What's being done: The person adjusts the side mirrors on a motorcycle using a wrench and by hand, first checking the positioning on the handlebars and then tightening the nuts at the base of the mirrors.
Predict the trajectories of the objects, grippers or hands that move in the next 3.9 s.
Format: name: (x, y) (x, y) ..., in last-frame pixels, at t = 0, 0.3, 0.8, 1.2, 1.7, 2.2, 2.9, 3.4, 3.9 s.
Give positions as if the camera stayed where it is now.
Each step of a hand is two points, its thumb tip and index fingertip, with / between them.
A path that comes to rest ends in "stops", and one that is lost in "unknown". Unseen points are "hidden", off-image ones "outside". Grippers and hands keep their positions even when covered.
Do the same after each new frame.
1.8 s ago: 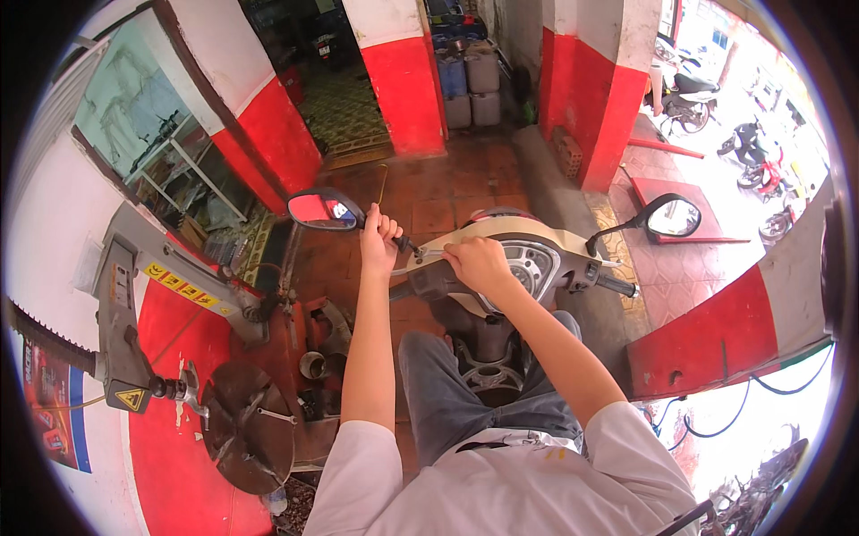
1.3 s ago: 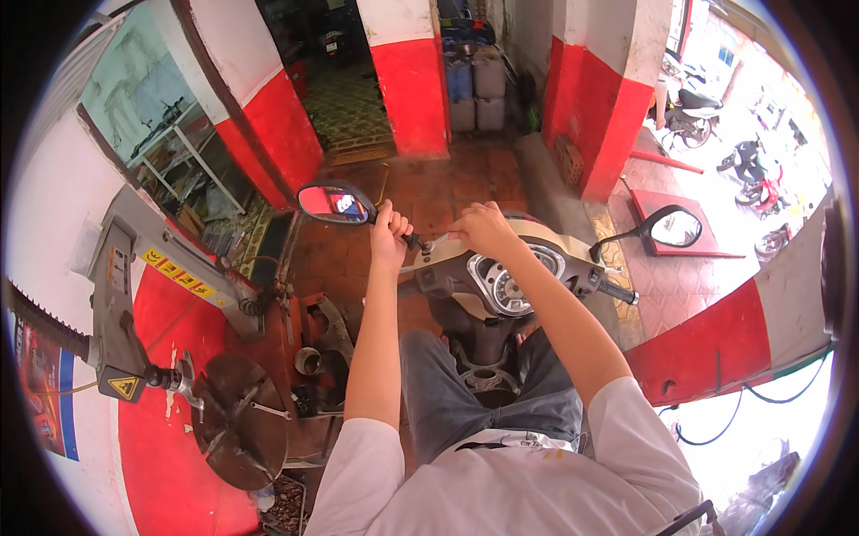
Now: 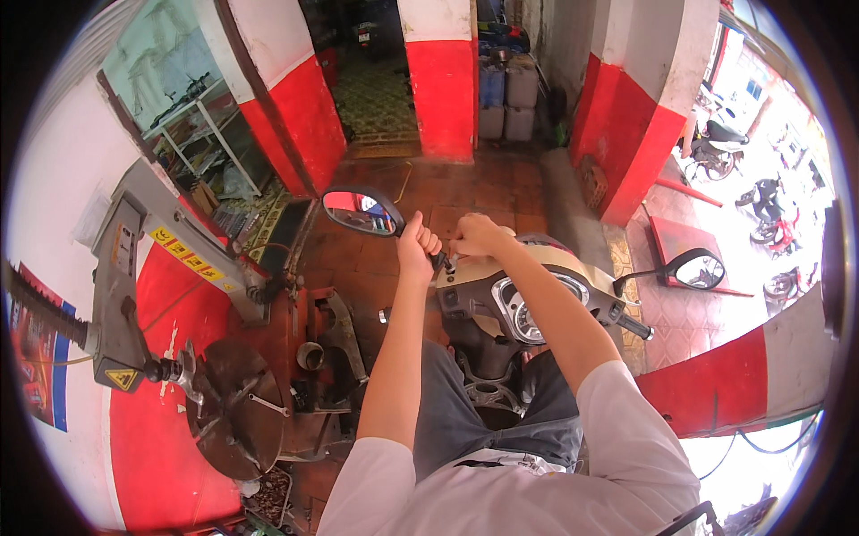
silver combination wrench: (456, 244) (451, 248) (442, 255) (465, 242) (477, 272) (468, 279) (460, 281) (460, 281) (472, 251)
right hand: (453, 244)/(461, 243) (410, 251)/(416, 254) (406, 225)/(417, 230) (461, 239)/(477, 236) (488, 285)/(475, 268) (471, 287)/(467, 273) (459, 295)/(461, 284) (461, 292)/(460, 274) (480, 252)/(467, 248)

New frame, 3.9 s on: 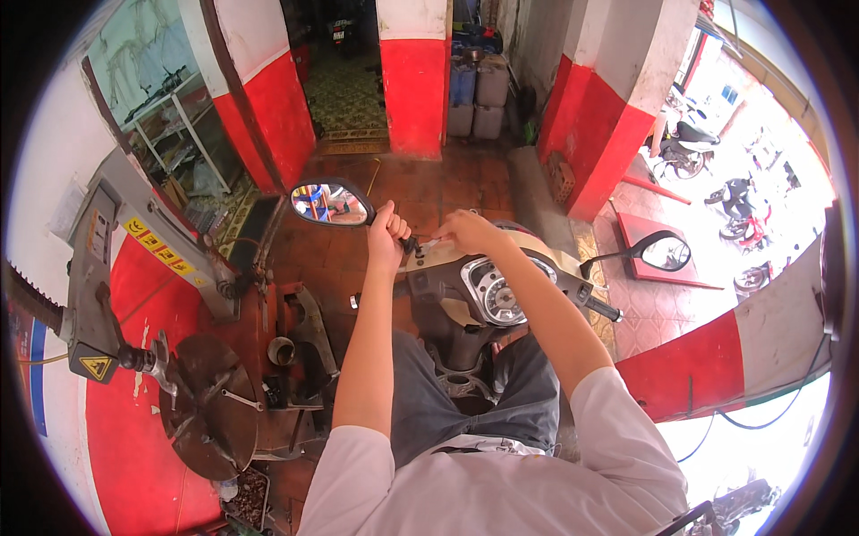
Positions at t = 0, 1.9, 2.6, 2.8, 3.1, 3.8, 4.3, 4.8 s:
right hand: (448, 239)/(436, 235) (445, 254)/(431, 247) (433, 239)/(445, 240) (433, 249)/(444, 243) (451, 240)/(457, 233) (452, 240)/(454, 230) (451, 242)/(449, 234) (458, 238)/(461, 233)

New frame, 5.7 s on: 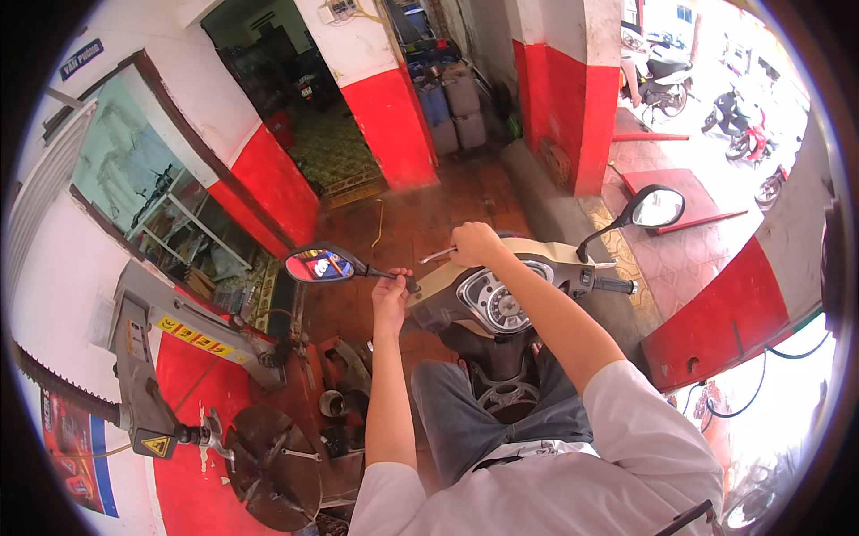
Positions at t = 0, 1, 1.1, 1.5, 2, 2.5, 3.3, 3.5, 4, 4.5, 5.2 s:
silver combination wrench: (447, 251) (441, 269) (441, 268) (438, 274) (431, 291) (428, 286) (443, 258) (440, 261) stops
left hand: (401, 277)/(399, 271) (367, 245)/(369, 266) (367, 245)/(369, 266) (368, 246)/(369, 265) (370, 247)/(370, 268) (370, 247)/(370, 265) (374, 265)/(381, 264) (372, 263)/(377, 266) (398, 275)/(400, 265) (402, 278)/(404, 271) (413, 284)/(418, 281)
right hand: (457, 254)/(461, 251) (437, 275)/(450, 264) (436, 275)/(448, 264) (436, 282)/(453, 279) (426, 297)/(436, 291) (429, 295)/(436, 291) (435, 254)/(457, 268) (433, 255)/(453, 272) (434, 257)/(452, 274) stops

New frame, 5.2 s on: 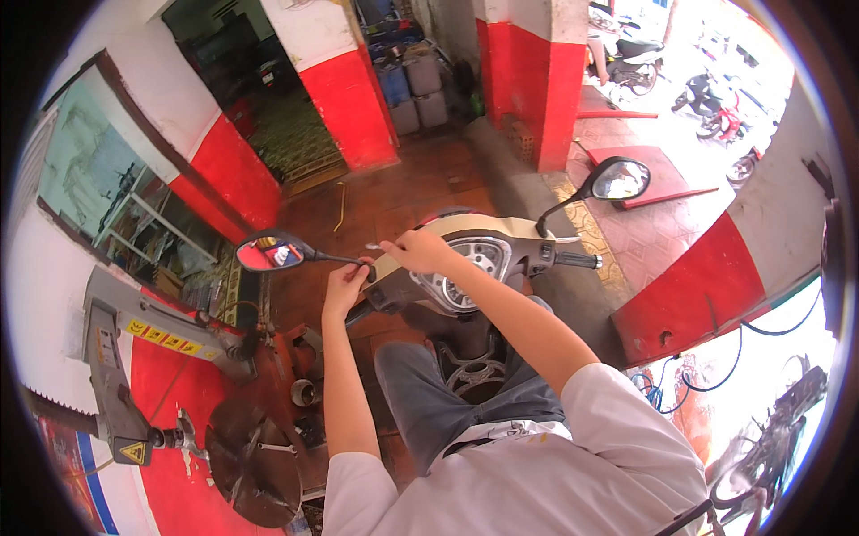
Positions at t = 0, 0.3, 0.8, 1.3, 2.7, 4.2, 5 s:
silver combination wrench: (388, 248) (490, 259) (557, 245) (555, 248) (555, 247) (354, 389) (295, 457)
left hand: (366, 268)/(371, 265) (366, 268)/(367, 260) (378, 319)/(362, 285) (367, 314)/(361, 296) (371, 314)/(363, 295) (351, 414)/(371, 411) (300, 457)/(300, 451)
right hand: (383, 246)/(401, 259) (481, 265)/(493, 269) (544, 251)/(561, 252) (540, 254)/(558, 255) (538, 256)/(561, 256) (412, 387)/(389, 368) (425, 404)/(420, 403)

